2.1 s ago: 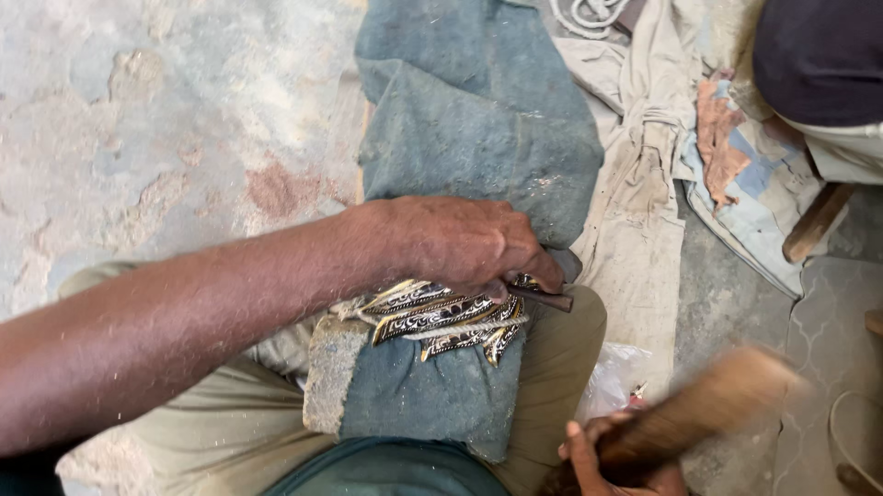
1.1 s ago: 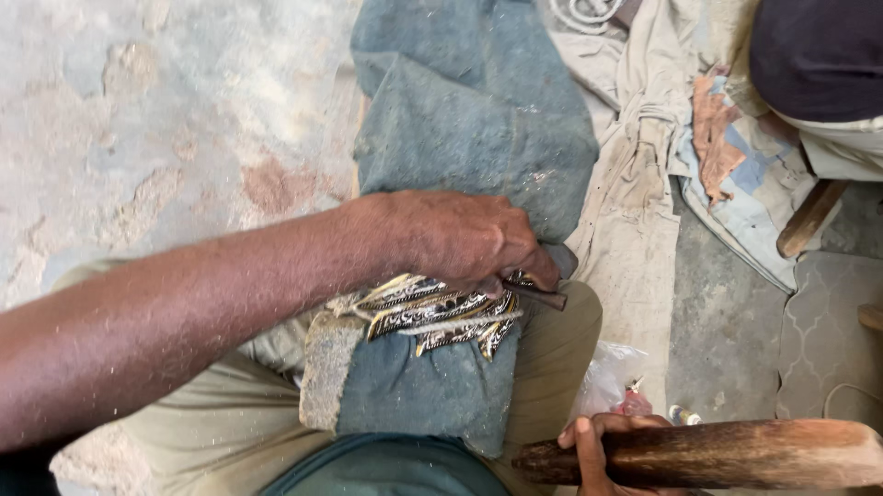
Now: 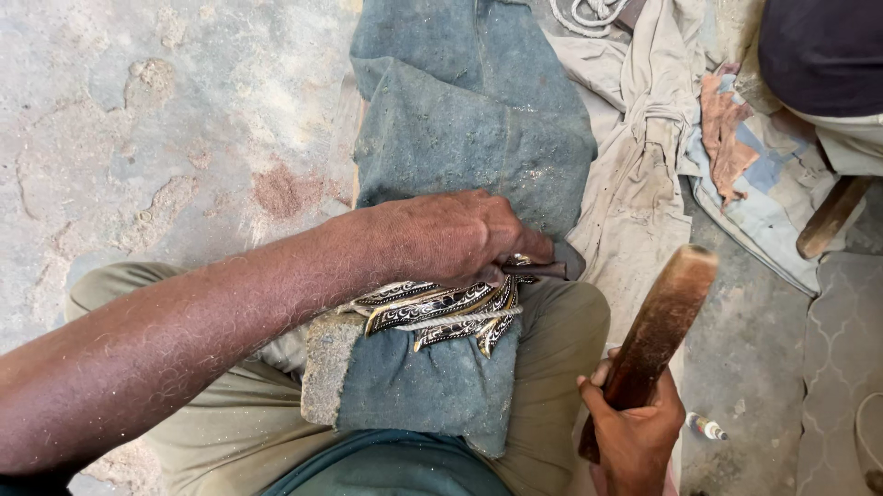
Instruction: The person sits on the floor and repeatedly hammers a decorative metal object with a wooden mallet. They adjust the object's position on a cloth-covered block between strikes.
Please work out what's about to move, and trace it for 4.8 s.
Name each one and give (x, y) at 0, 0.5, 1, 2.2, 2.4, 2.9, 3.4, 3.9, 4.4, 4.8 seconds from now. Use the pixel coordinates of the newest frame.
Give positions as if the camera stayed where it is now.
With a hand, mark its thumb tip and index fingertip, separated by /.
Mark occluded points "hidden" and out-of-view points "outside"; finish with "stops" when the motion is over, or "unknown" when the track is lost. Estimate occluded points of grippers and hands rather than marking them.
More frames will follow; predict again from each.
wooden mallet stick: (646, 351) (590, 339) (632, 351) (735, 204) (741, 189) (649, 191) (785, 233) (715, 200) (623, 229) (658, 190)
small dark metal chisel: (533, 270) (527, 275) (517, 211) (520, 210) (520, 213) (510, 207) (515, 198) (516, 205) (515, 208) (502, 200)
left hand: (508, 292)/(558, 256) (505, 287)/(547, 263) (495, 251)/(527, 198) (503, 246)/(525, 189) (498, 253)/(522, 195) (499, 244)/(503, 210) (501, 238)/(517, 188) (496, 243)/(513, 185) (498, 250)/(516, 187) (488, 243)/(500, 184)
right hand: (580, 382)/(607, 359) (566, 395)/(576, 364) (582, 385)/(603, 351) (651, 280)/(675, 238) (676, 265)/(697, 220) (701, 281)/(695, 223) (689, 267)/(731, 228) (652, 274)/(671, 233) (659, 309)/(660, 285) (657, 273)/(666, 235)

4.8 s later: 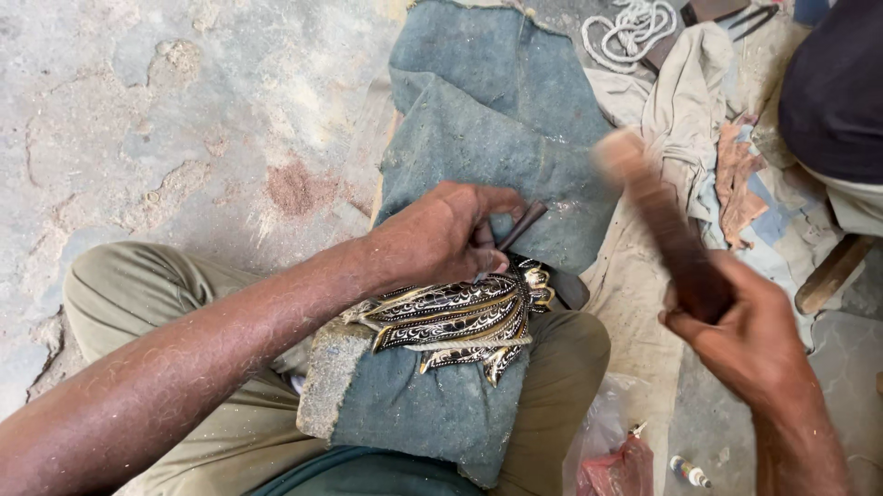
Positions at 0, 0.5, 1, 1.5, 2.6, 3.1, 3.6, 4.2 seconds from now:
wooden mallet stick: (669, 234) (767, 202) (798, 207) (614, 353) hidden hidden hidden hidden
small dark metal chisel: (520, 227) (518, 233) (504, 222) (377, 223) (438, 443) (434, 487) (427, 458) (365, 340)
ornate engraved metal ornament: (455, 311) (455, 311) (455, 311) (455, 311) (437, 333) (466, 309) stops
pale rope strap: (469, 344) (469, 344) (469, 344) (469, 344) (520, 435) outside (463, 472) (481, 392)
left hand: (502, 268)/(520, 212) (503, 278)/(524, 225) (494, 262)/(493, 229) (393, 254)/(389, 229) (431, 437)/(453, 392) (424, 477)/(458, 432) (427, 446)/(452, 409) (352, 362)/(368, 331)
right hand: (661, 315)/(673, 278) (672, 288)/(693, 242) (670, 237)/(697, 188) (587, 371)/(597, 332) (542, 382)/(547, 361) (487, 481)/(487, 470) (554, 379)/(559, 365) (585, 353)/(592, 335)

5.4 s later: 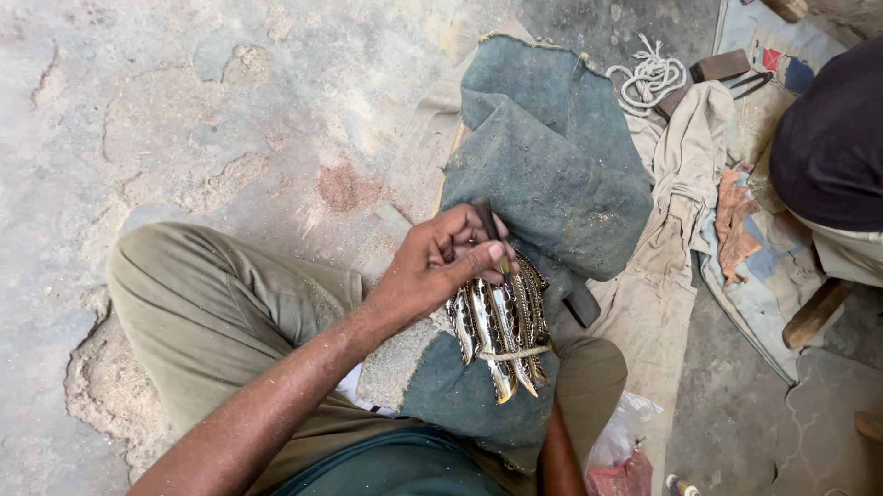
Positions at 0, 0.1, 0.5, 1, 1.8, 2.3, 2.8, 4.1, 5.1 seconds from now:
wooden mallet stick: hidden hidden (601, 370) (604, 354) (760, 407) (671, 380) (677, 398) (667, 417) (637, 419)
small dark metal chisel: (493, 234) (487, 223) (442, 238) (473, 261) (521, 305) (528, 314) (517, 320) (509, 330) (513, 334)
left hand: (498, 247)/(507, 236) (489, 236)/(496, 226) (453, 260)/(459, 223) (473, 300)/(484, 250) (504, 333)/(544, 291) (498, 341)/(537, 304) (502, 347)/(548, 307) (490, 346)/(537, 315) (486, 350)/(538, 326)
right hand: (512, 348)/(519, 331) (539, 331)/(551, 314) (577, 378)/(593, 358) (574, 368)/(590, 348) (650, 429)/(696, 386) (659, 463)/(687, 412) (692, 464)/(729, 428) (666, 468)/(705, 440) (630, 461)/(662, 433)

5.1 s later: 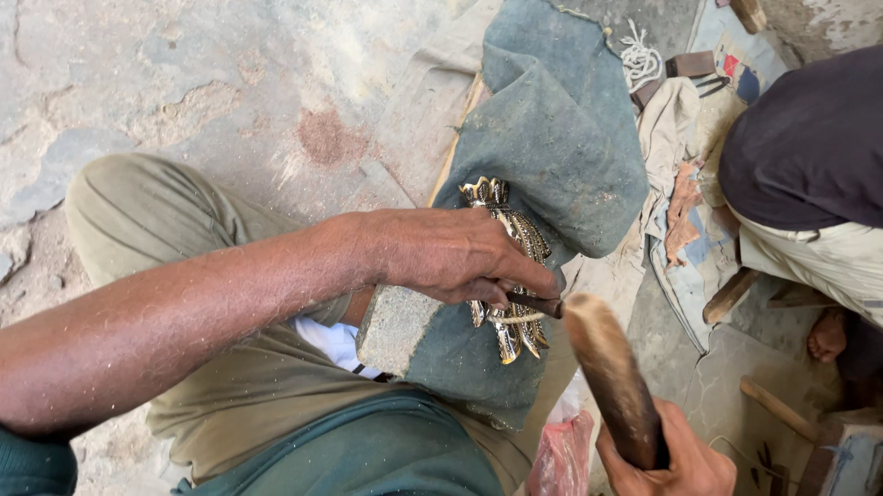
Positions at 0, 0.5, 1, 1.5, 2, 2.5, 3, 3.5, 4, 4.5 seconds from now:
wooden mallet stick: (617, 386) (618, 395) (623, 367) (714, 305) (632, 235) (589, 192) (650, 168) (553, 338) (539, 332) (529, 324)
small dark metal chisel: (533, 303) (531, 311) (523, 267) (515, 259) (466, 250) (457, 247) (362, 236) (352, 375) (407, 364) (461, 353)
left hand: (503, 318)/(559, 296) (498, 321)/(554, 305) (507, 300)/(532, 249) (509, 295)/(518, 249) (481, 283)/(472, 237) (478, 278)/(463, 251) (388, 265)/(369, 254) (377, 365)/(388, 336) (483, 378)/(512, 352) (445, 363)/(490, 330)
right hand: (608, 423)/(639, 398) (582, 418)/(615, 399) (582, 416)/(602, 367) (630, 375)/(658, 336) (693, 283)/(698, 224) (684, 220)/(668, 159) (687, 236)/(704, 208) (521, 341)/(531, 327) (510, 339)/(519, 325) (499, 335)/(509, 319)

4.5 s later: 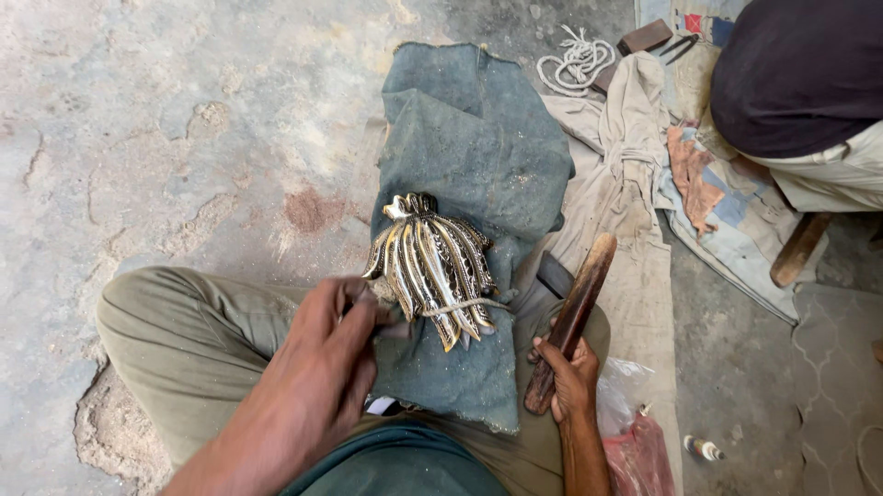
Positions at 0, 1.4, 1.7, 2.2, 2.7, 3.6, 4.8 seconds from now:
wooden mallet stick: (570, 322) (580, 154) (561, 159) (524, 205) (531, 179) (565, 180) (530, 174)
small dark metal chisel: (389, 331) (465, 198) (469, 199) (470, 203) (471, 203) (477, 202) (447, 199)
left hand: (381, 342)/(409, 305) (473, 225)/(460, 196) (475, 228)/(468, 191) (475, 235)/(470, 196) (475, 232)/(471, 197) (478, 231)/(480, 193) (453, 233)/(429, 220)
right hand: (538, 340)/(550, 323) (627, 231)/(629, 203) (612, 226)/(613, 212) (595, 242)/(583, 217) (588, 250)/(581, 226) (590, 267)/(590, 237) (597, 211)/(586, 193)

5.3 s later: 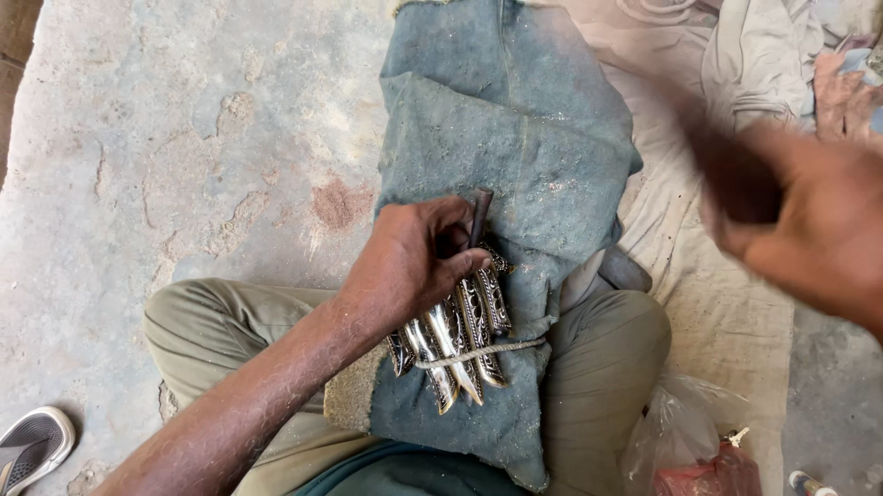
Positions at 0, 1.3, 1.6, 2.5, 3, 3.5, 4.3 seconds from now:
wooden mallet stick: (683, 117) (671, 314) (655, 326) (700, 367) (756, 384) (661, 402) (818, 434)
small dark metal chisel: (479, 220) (504, 287) (502, 290) (500, 308) (515, 308) (522, 317) (530, 318)
left hand: (487, 263)/(457, 250) (489, 324)/(511, 268) (489, 326)/(512, 269) (492, 337)/(527, 278) (484, 344)/(532, 299) (489, 345)/(538, 300) (493, 345)/(546, 301)
right hand: (696, 209)/(711, 164) (659, 382)/(679, 353) (648, 390)/(665, 364) (650, 422)/(674, 392) (647, 429)/(675, 396) (650, 457)/(678, 434) (654, 441)/(683, 432)

